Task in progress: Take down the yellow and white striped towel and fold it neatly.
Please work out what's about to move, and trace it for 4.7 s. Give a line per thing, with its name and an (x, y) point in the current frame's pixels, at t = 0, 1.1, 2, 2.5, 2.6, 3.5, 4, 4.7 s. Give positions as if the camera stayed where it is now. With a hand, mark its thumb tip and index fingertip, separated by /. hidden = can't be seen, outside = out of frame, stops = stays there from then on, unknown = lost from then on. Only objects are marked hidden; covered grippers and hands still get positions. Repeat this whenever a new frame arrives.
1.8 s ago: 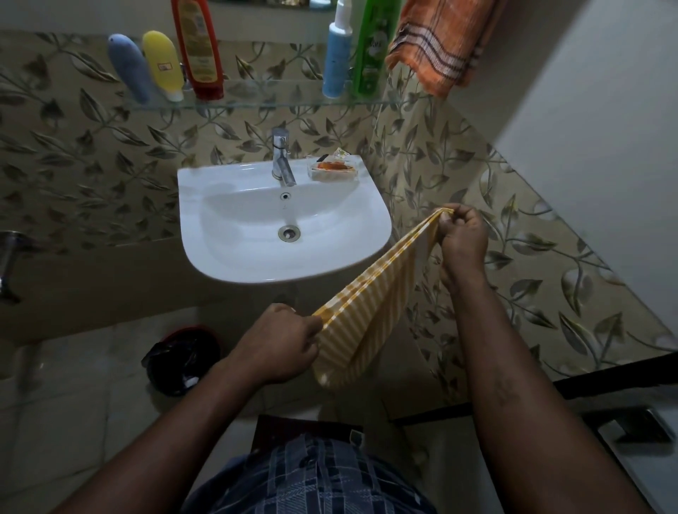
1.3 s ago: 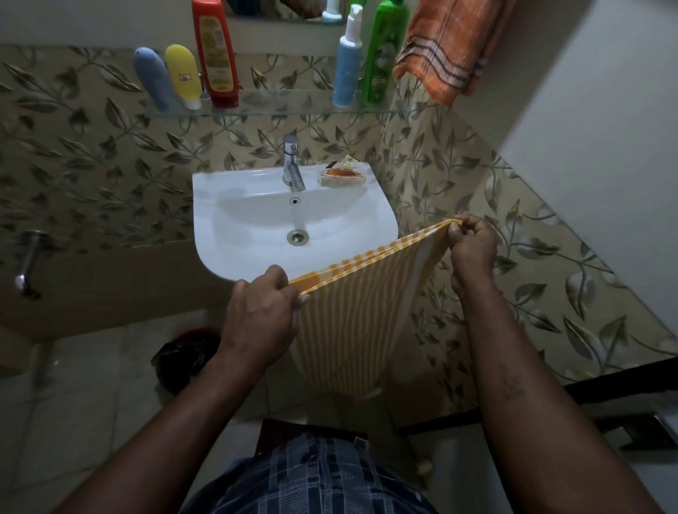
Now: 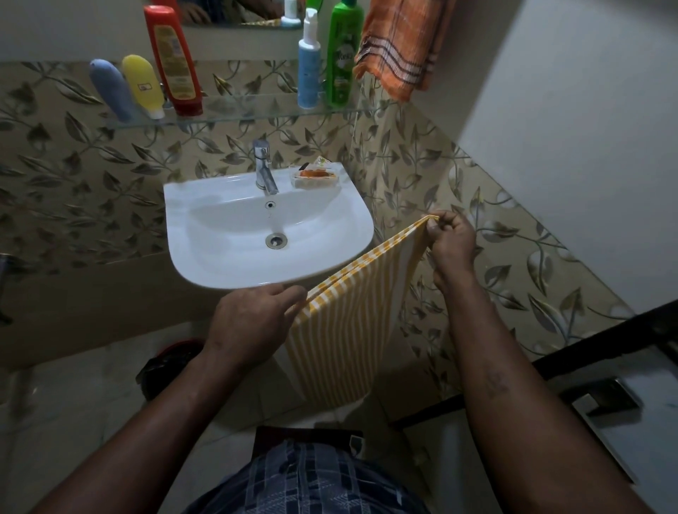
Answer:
yellow and white striped towel: (347, 320) (335, 306) (360, 291) (354, 289) (353, 292) (362, 295) (366, 281) (370, 283)
left hand: (302, 304)/(298, 300) (283, 295)/(283, 290) (275, 310)/(259, 321) (277, 319)/(274, 313) (275, 318)/(276, 308) (287, 317)/(304, 314) (291, 314)/(295, 307) (306, 318)/(295, 332)
right hand: (430, 227)/(428, 217) (426, 226)/(423, 214) (435, 205)/(433, 193) (437, 203)/(436, 192) (438, 203)/(437, 192) (440, 197)/(440, 189) (456, 190)/(455, 179) (442, 179)/(440, 171)

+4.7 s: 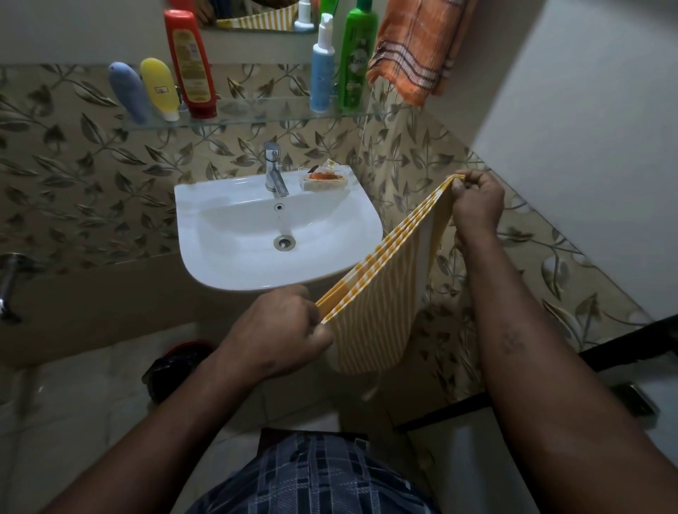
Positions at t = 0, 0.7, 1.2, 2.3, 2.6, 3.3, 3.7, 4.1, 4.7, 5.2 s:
yellow and white striped towel: (386, 286) (374, 299) (366, 311) (347, 285) (343, 282) (310, 304) (320, 281) (319, 269) (333, 294) (335, 294)
left hand: (326, 321)/(313, 334) (340, 324)/(329, 322) (339, 331)/(326, 336) (273, 286)/(256, 281) (262, 280)/(262, 283) (220, 230)/(222, 238) (236, 222)/(238, 230) (226, 206)/(230, 215) (288, 214)/(284, 230) (337, 228)/(335, 231)
right hand: (457, 184)/(454, 175) (448, 189)/(444, 182) (433, 191)/(427, 185) (453, 178)/(448, 172) (452, 185)/(447, 180) (422, 230)/(418, 225) (442, 220)/(438, 216) (438, 218)/(435, 213) (404, 229)/(406, 225) (353, 236)/(358, 229)

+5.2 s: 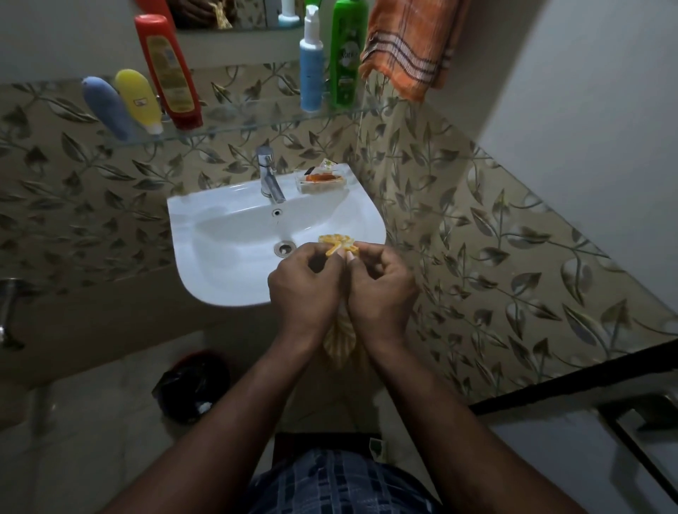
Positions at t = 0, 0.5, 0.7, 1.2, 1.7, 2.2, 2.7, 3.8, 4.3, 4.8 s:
yellow and white striped towel: (339, 318) (318, 292) (324, 295) (328, 283) (344, 323) (344, 343) (350, 343) (337, 338) (339, 370) (347, 380)
left hand: (336, 247)/(334, 249) (211, 217)/(213, 222) (201, 212)/(204, 218) (224, 214)/(229, 223) (328, 263)/(328, 272) (338, 278)/(336, 280) (342, 285)/(343, 277) (311, 291)/(316, 277) (337, 319)/(339, 303) (315, 326)/(324, 317)
right hand: (355, 253)/(359, 245) (453, 221)/(458, 212) (452, 211)/(458, 201) (464, 219)/(470, 213) (368, 268)/(376, 266) (352, 284)/(356, 280) (351, 290)/(358, 277) (380, 288)/(401, 283) (352, 327)/(363, 289) (398, 326)/(406, 320)

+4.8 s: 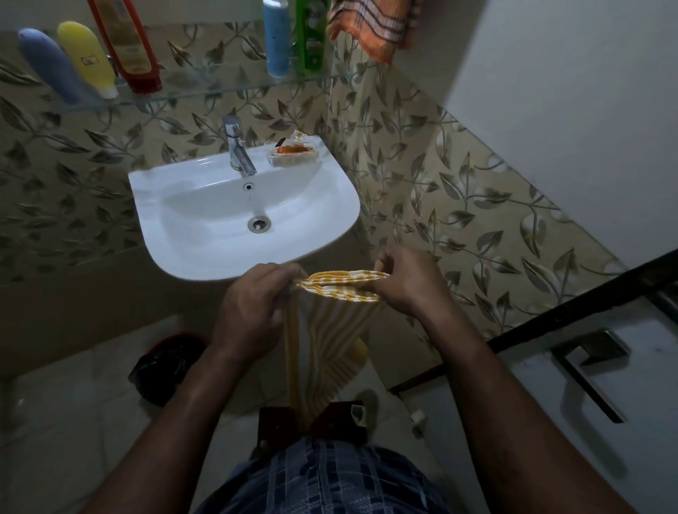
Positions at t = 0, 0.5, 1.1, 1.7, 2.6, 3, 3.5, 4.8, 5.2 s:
yellow and white striped towel: (326, 334) (307, 317) (297, 316) (311, 309) (295, 308) (301, 310) (293, 309) (295, 289) (301, 304)
left hand: (293, 284)/(302, 276) (283, 273)/(292, 265) (293, 256)/(299, 248) (271, 255)/(278, 249) (278, 258)/(286, 248) (249, 257)/(257, 248) (259, 253)/(267, 244) (246, 231)/(257, 218) (244, 242)/(255, 231)
right hand: (372, 283)/(380, 276) (380, 293)/(362, 289) (349, 311)/(341, 302) (354, 310)/(371, 297) (351, 295)/(354, 301) (351, 286)/(352, 288) (332, 324)/(341, 313) (341, 278)/(336, 264) (350, 277)/(361, 271)

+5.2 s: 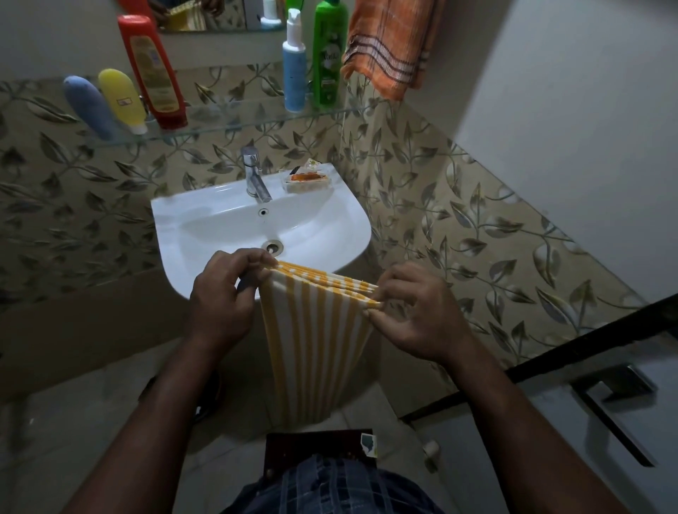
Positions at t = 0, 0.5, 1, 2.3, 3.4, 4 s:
yellow and white striped towel: (315, 334) (301, 324) (284, 322) (297, 308) (292, 317) (322, 324)
left hand: (261, 271)/(272, 261) (275, 274)/(284, 266) (251, 269)/(262, 259) (255, 249)/(266, 243) (252, 255)/(257, 250) (258, 269)/(262, 265)
right hand: (364, 307)/(375, 302) (351, 319)/(367, 288) (325, 311)/(326, 299) (367, 294)/(374, 272) (358, 310)/(369, 299) (354, 296)/(374, 300)

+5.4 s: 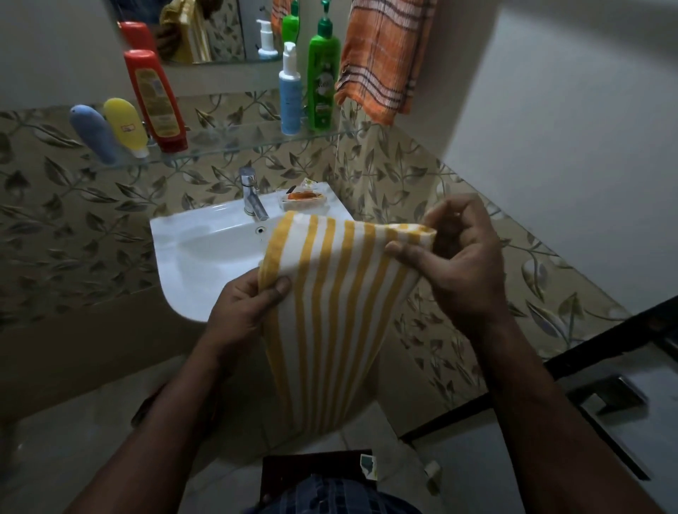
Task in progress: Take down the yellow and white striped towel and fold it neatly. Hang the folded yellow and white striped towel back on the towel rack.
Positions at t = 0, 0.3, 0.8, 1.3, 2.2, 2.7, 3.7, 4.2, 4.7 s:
yellow and white striped towel: (333, 309) (335, 307) (338, 339) (334, 361) (328, 340) (334, 299) outside (472, 5) (470, 14)
left hand: (288, 279)/(296, 268) (294, 246)/(308, 242) (305, 311)/(315, 314) (308, 330)/(312, 320) (300, 306)/(304, 296) (300, 224)/(316, 237) outside outside outside
right hand: (396, 247)/(424, 219) (363, 306)/(355, 289) (378, 317)/(361, 303) (366, 334)/(355, 324) (352, 323)/(357, 309) (372, 252)/(364, 243) outside outside outside

